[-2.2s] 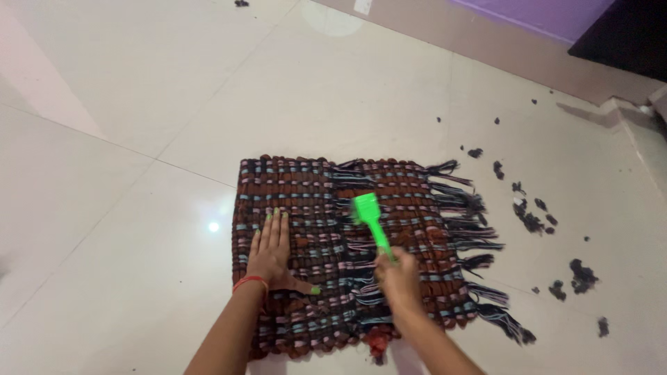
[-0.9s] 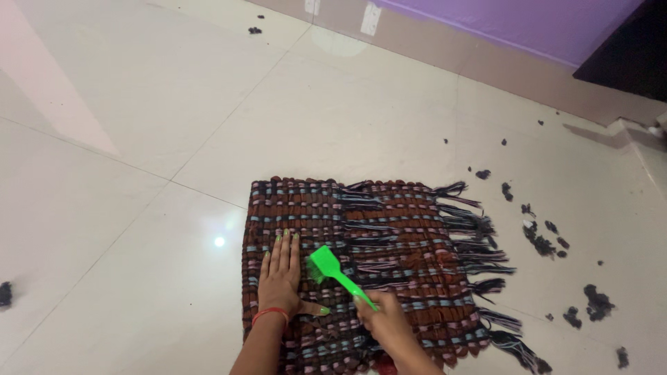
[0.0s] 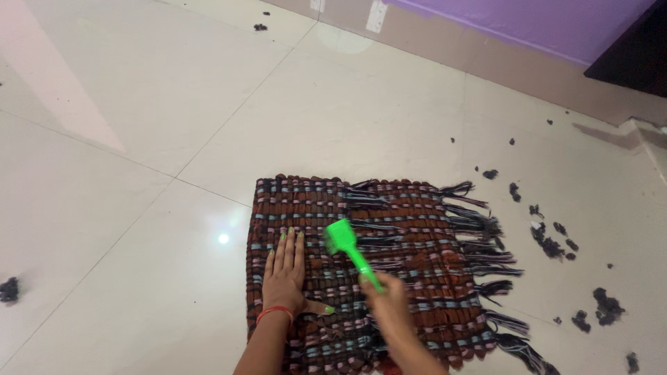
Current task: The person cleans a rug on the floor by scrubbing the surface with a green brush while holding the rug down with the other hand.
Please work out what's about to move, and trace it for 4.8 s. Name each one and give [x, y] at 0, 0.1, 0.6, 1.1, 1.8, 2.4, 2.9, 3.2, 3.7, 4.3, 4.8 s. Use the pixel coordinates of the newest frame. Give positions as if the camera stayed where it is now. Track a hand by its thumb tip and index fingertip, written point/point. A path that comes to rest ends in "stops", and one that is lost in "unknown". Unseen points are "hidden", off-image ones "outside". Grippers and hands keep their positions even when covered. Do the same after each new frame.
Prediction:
green scrub brush: [351, 251] [339, 256] [417, 243] [330, 220] [476, 221] [344, 203] [448, 200] [330, 178] [360, 194] [332, 210] [392, 243]
right hand: [371, 277]/[375, 281] [353, 279]/[351, 296] [434, 263]/[434, 282] [347, 245]/[345, 258] [464, 245]/[460, 261] [363, 220]/[363, 232] [443, 215]/[441, 230] [345, 201]/[343, 209] [379, 209]/[379, 225] [345, 228]/[344, 239] [417, 264]/[416, 277]

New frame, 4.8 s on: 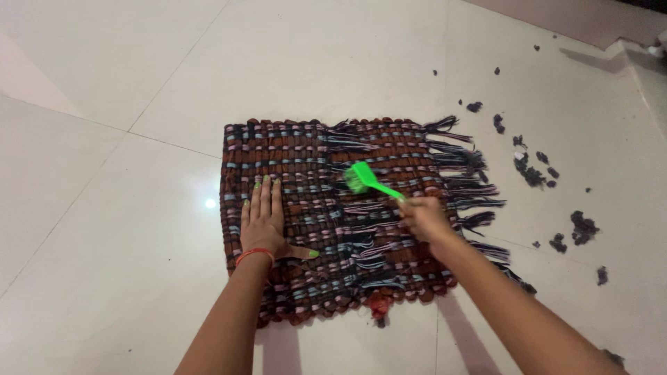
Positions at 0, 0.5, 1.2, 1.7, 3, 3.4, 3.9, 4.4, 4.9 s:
green scrub brush: [374, 184] [339, 192] [412, 214] [378, 236] [425, 204] [336, 189] [441, 227] [338, 259] [453, 256]
left hand: [311, 263]/[275, 180] [314, 262]/[274, 180] [310, 261]/[273, 182] [313, 261]/[273, 180] [310, 264]/[274, 183] [307, 262]/[273, 180] [313, 265]/[274, 183] [319, 286]/[298, 195] [321, 286]/[299, 195]
right hand: [401, 204]/[400, 217] [360, 220]/[354, 226] [424, 243]/[426, 245] [400, 262]/[398, 264] [448, 237]/[440, 243] [349, 230]/[344, 235] [459, 262]/[450, 267] [359, 295]/[358, 302] [469, 291]/[463, 302]

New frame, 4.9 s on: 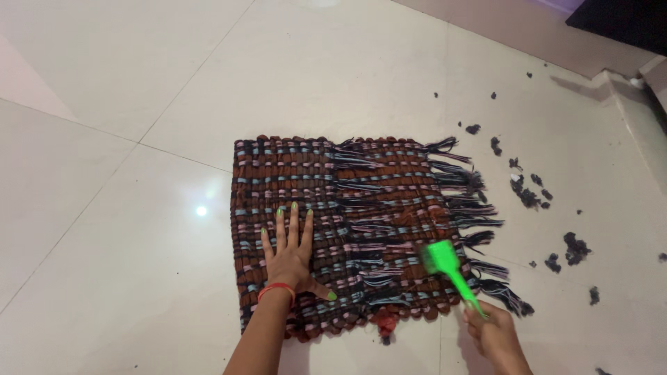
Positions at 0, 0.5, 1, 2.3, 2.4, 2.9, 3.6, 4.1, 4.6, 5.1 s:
green scrub brush: [454, 274] [355, 295] [452, 247] [325, 167] [285, 177] [345, 170] [297, 167] [373, 178] [309, 178] [401, 176]
left hand: [329, 302]/[309, 211] [326, 302]/[309, 211] [333, 300]/[307, 212] [334, 295]/[306, 212] [331, 294]/[306, 216] [331, 291]/[307, 209] [311, 268]/[285, 187] [292, 250]/[286, 182] [313, 267]/[283, 191] [316, 269]/[287, 189]
right hand: [469, 308]/[464, 319] [372, 335]/[371, 340] [458, 280]/[452, 293] [338, 193]/[336, 205] [302, 198]/[300, 205] [368, 188]/[365, 201] [309, 181]/[308, 190] [384, 193]/[380, 209] [325, 193]/[322, 204] [403, 199]/[399, 218]

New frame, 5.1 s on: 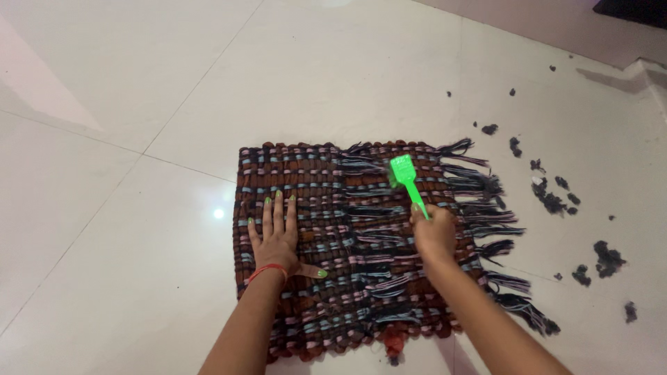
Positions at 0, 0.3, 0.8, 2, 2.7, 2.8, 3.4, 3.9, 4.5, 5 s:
green scrub brush: [410, 184] [331, 204] [414, 200] [358, 222] [412, 201] [346, 210] [478, 212] [340, 200] [446, 183] [352, 189]
left hand: [322, 283]/[290, 198] [324, 283]/[290, 197] [322, 284]/[290, 197] [327, 276]/[286, 215] [328, 293]/[287, 219] stops
right hand: [412, 209]/[409, 229] [349, 223]/[352, 243] [417, 222]/[413, 236] [374, 244]/[374, 261] [412, 229]/[405, 235] [365, 243]/[360, 248] [470, 235]/[468, 239] [363, 224]/[361, 236] [446, 210]/[447, 215] [368, 212]/[367, 223]

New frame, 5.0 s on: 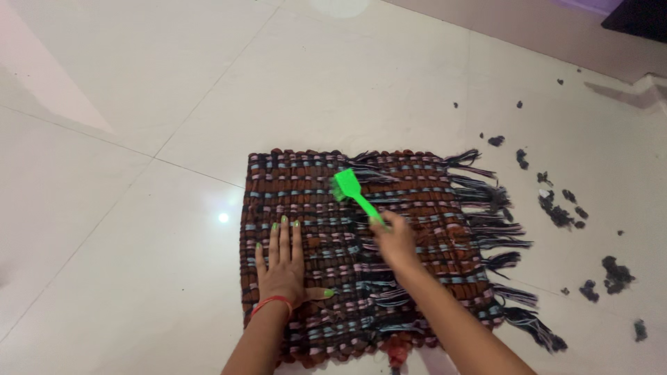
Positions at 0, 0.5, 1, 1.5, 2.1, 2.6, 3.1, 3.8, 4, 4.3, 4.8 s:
green scrub brush: [357, 197] [424, 178] [336, 191] [408, 204] [353, 209] [464, 206] [345, 225] [420, 211] [336, 222] [374, 223] [414, 209]
left hand: [329, 298]/[294, 224] [328, 297]/[292, 222] [321, 259]/[305, 189] [328, 273]/[303, 194] stops
right hand: [373, 220]/[371, 231] [426, 199]/[425, 205] [346, 207]/[347, 217] [422, 228]/[415, 237] [365, 239]/[361, 243] [457, 235]/[450, 242] [357, 255]/[351, 269] [418, 247]/[412, 254] [352, 253]/[352, 266] [393, 252]/[389, 262] [417, 249]/[412, 256]

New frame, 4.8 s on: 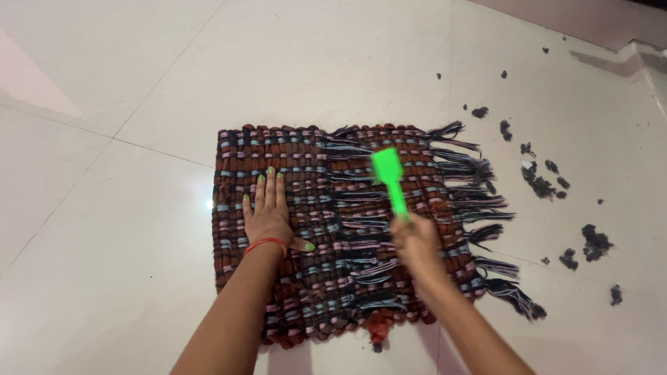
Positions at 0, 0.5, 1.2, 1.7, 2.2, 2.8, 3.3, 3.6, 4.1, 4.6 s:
green scrub brush: [394, 184] [349, 208] [330, 197] [384, 203] [314, 202] [423, 199] [328, 207] [390, 203] [398, 179] [359, 203]
right hand: [398, 226]/[392, 234] [375, 238]/[370, 250] [345, 230]/[343, 242] [405, 229]/[399, 242] [336, 233]/[334, 245] [427, 221]/[422, 239] [345, 236]/[342, 251] [417, 232]/[409, 242] [399, 215]/[391, 224] [380, 229]/[377, 243]

